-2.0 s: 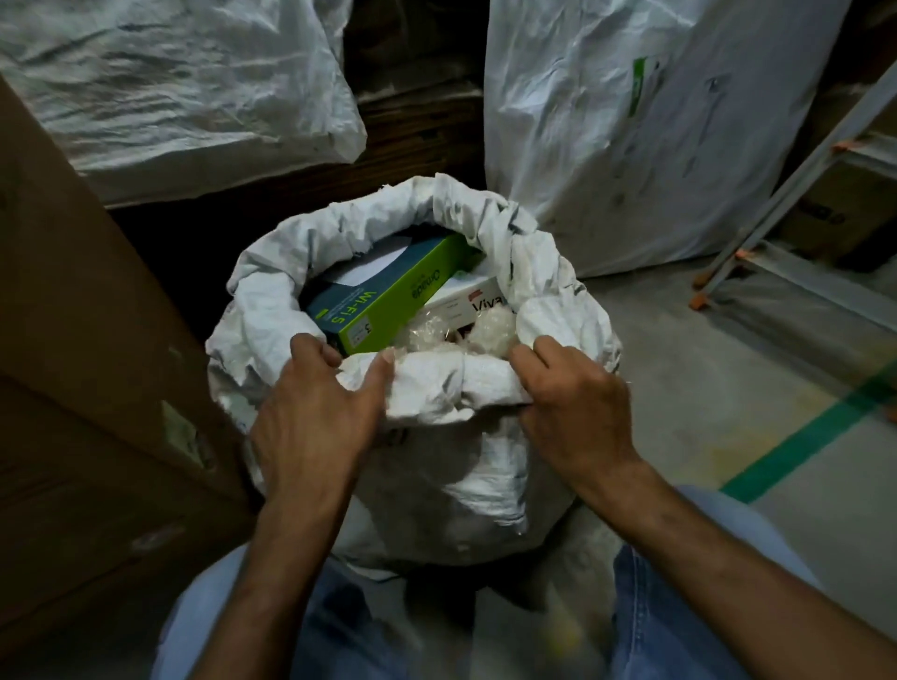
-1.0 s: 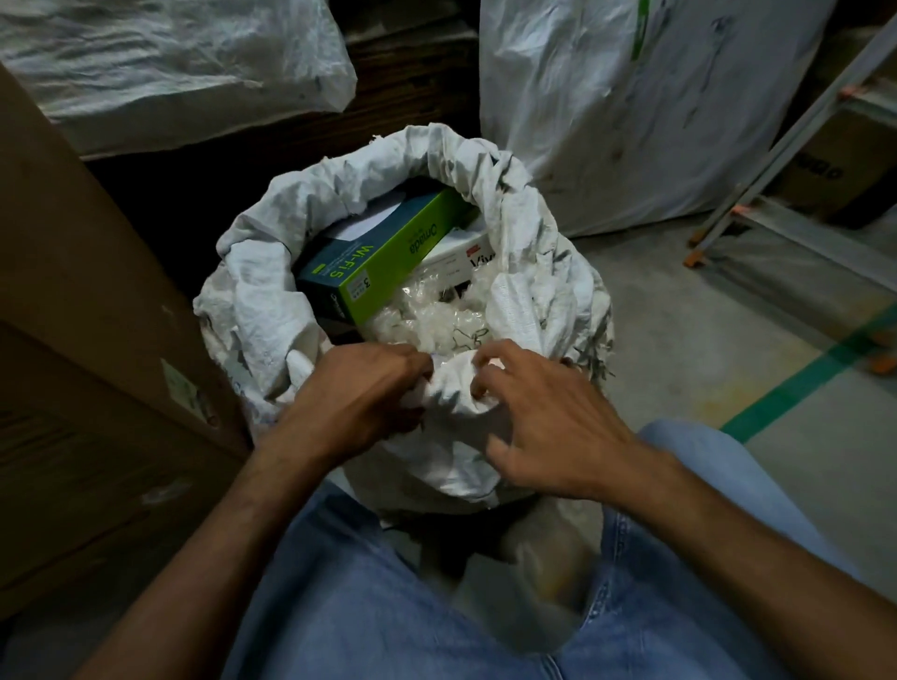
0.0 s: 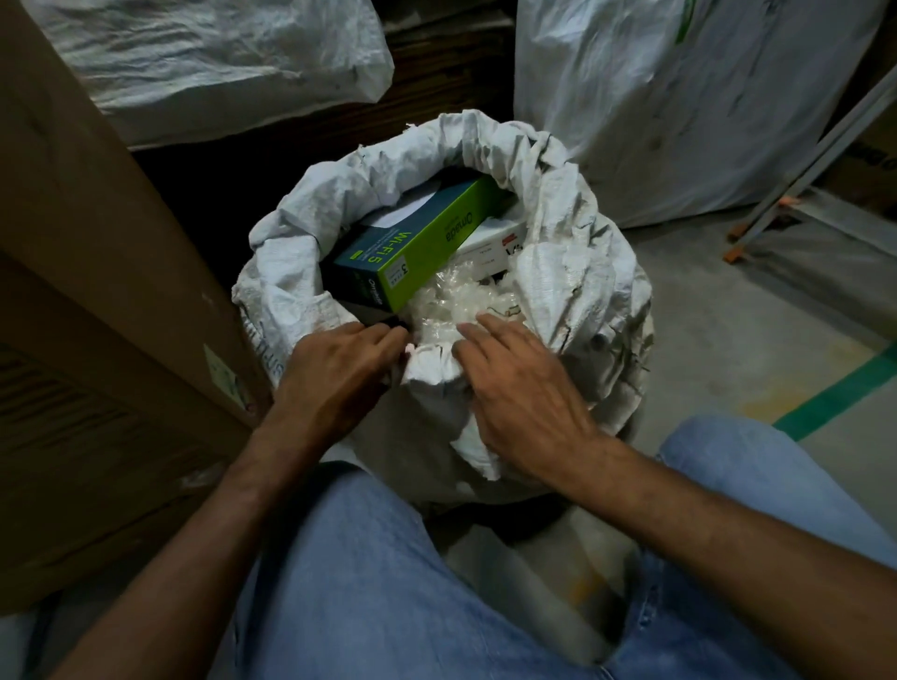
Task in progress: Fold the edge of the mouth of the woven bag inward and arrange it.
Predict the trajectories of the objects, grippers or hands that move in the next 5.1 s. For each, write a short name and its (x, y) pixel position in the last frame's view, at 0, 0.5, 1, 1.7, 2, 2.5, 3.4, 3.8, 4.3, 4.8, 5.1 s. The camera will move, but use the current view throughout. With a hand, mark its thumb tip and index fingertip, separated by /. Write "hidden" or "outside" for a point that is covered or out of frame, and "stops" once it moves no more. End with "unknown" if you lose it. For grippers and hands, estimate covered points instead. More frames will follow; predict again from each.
white woven sack: (442, 329) (443, 332) (444, 330) (461, 329) (458, 326) (433, 294) (432, 300) (441, 295) (453, 288) (448, 296) (432, 289)
left hand: (381, 367)/(389, 356) (360, 393)/(388, 319) (349, 329)/(341, 331) (289, 246)/(277, 249) (283, 242)/(287, 255) (329, 332)/(284, 273) (316, 279)/(239, 237) (257, 271)/(269, 256) (287, 224)/(272, 222) (344, 191)/(319, 163) (314, 152)/(316, 171)
right hand: (488, 380)/(462, 340) (485, 368)/(472, 372) (380, 375)/(410, 328) (414, 403)/(378, 378) (410, 396)/(382, 373) (388, 441)/(382, 401) (278, 227)/(285, 226) (309, 225)/(277, 211) (322, 196)/(313, 175) (346, 163)/(350, 153) (414, 156)/(402, 139)

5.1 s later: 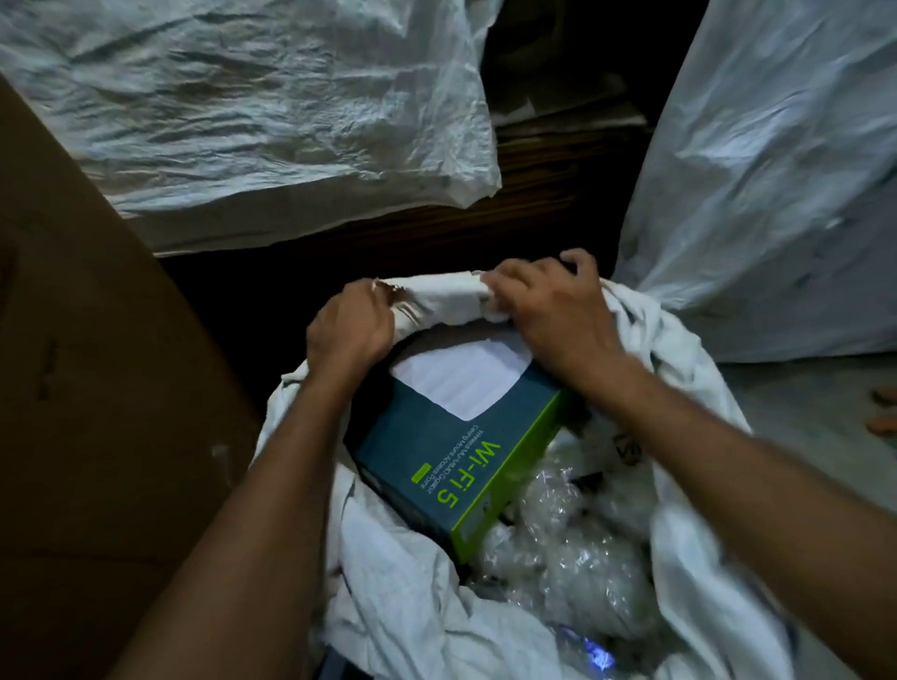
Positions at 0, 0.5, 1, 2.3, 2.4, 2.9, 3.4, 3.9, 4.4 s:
white woven sack: (512, 498) (509, 466) (507, 459) (532, 467) (522, 464) (525, 496) (543, 531) (576, 566) (569, 591)
left hand: (383, 288)/(381, 302) (480, 299)/(478, 255) (516, 265)/(505, 245) (619, 294)/(623, 293) (630, 296)/(636, 281) (720, 551)/(707, 473) (752, 630)/(744, 565) outside/(662, 670) outside/(512, 609)
right hand: (511, 307)/(499, 281) (522, 260)/(528, 254) (607, 269)/(599, 270) (653, 389)/(672, 333) (687, 396)/(697, 336) (750, 433)/(739, 383) (770, 535)/(768, 507) (726, 672)/(689, 592) outside

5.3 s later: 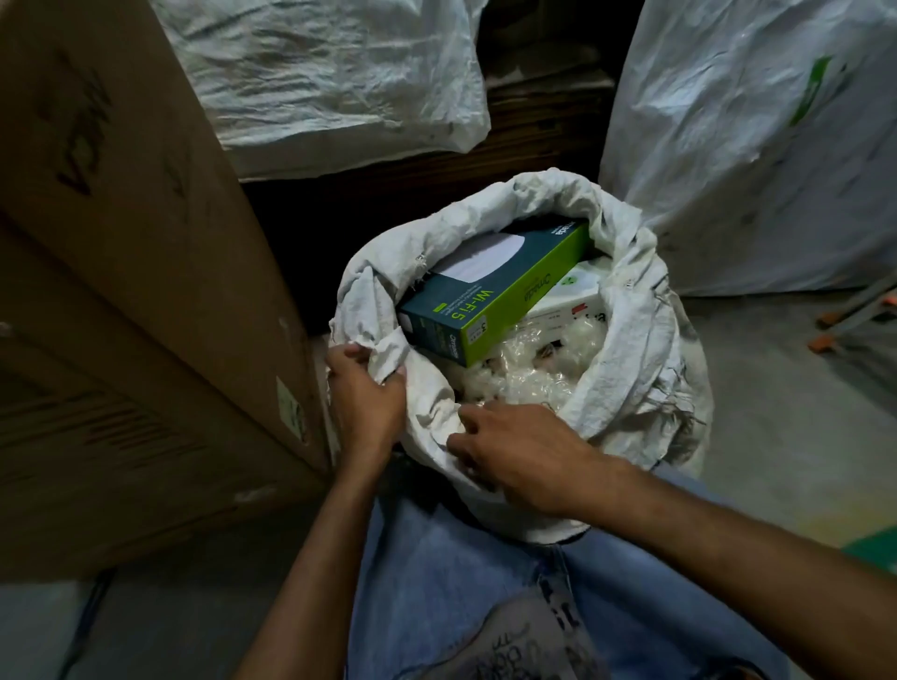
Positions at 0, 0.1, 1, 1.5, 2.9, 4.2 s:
white woven sack: (519, 365) (520, 362) (529, 405) (507, 374) (507, 326) (529, 397)
left hand: (402, 370)/(368, 356) (389, 366)/(372, 350) (392, 305)/(355, 298) (330, 288)/(363, 296) (406, 233)/(401, 234) (510, 411)/(545, 362)
right hand: (481, 464)/(470, 455) (468, 445)/(471, 435) (447, 464)/(431, 457) (409, 347)/(395, 332) (458, 218)/(467, 199) (631, 354)/(669, 333)

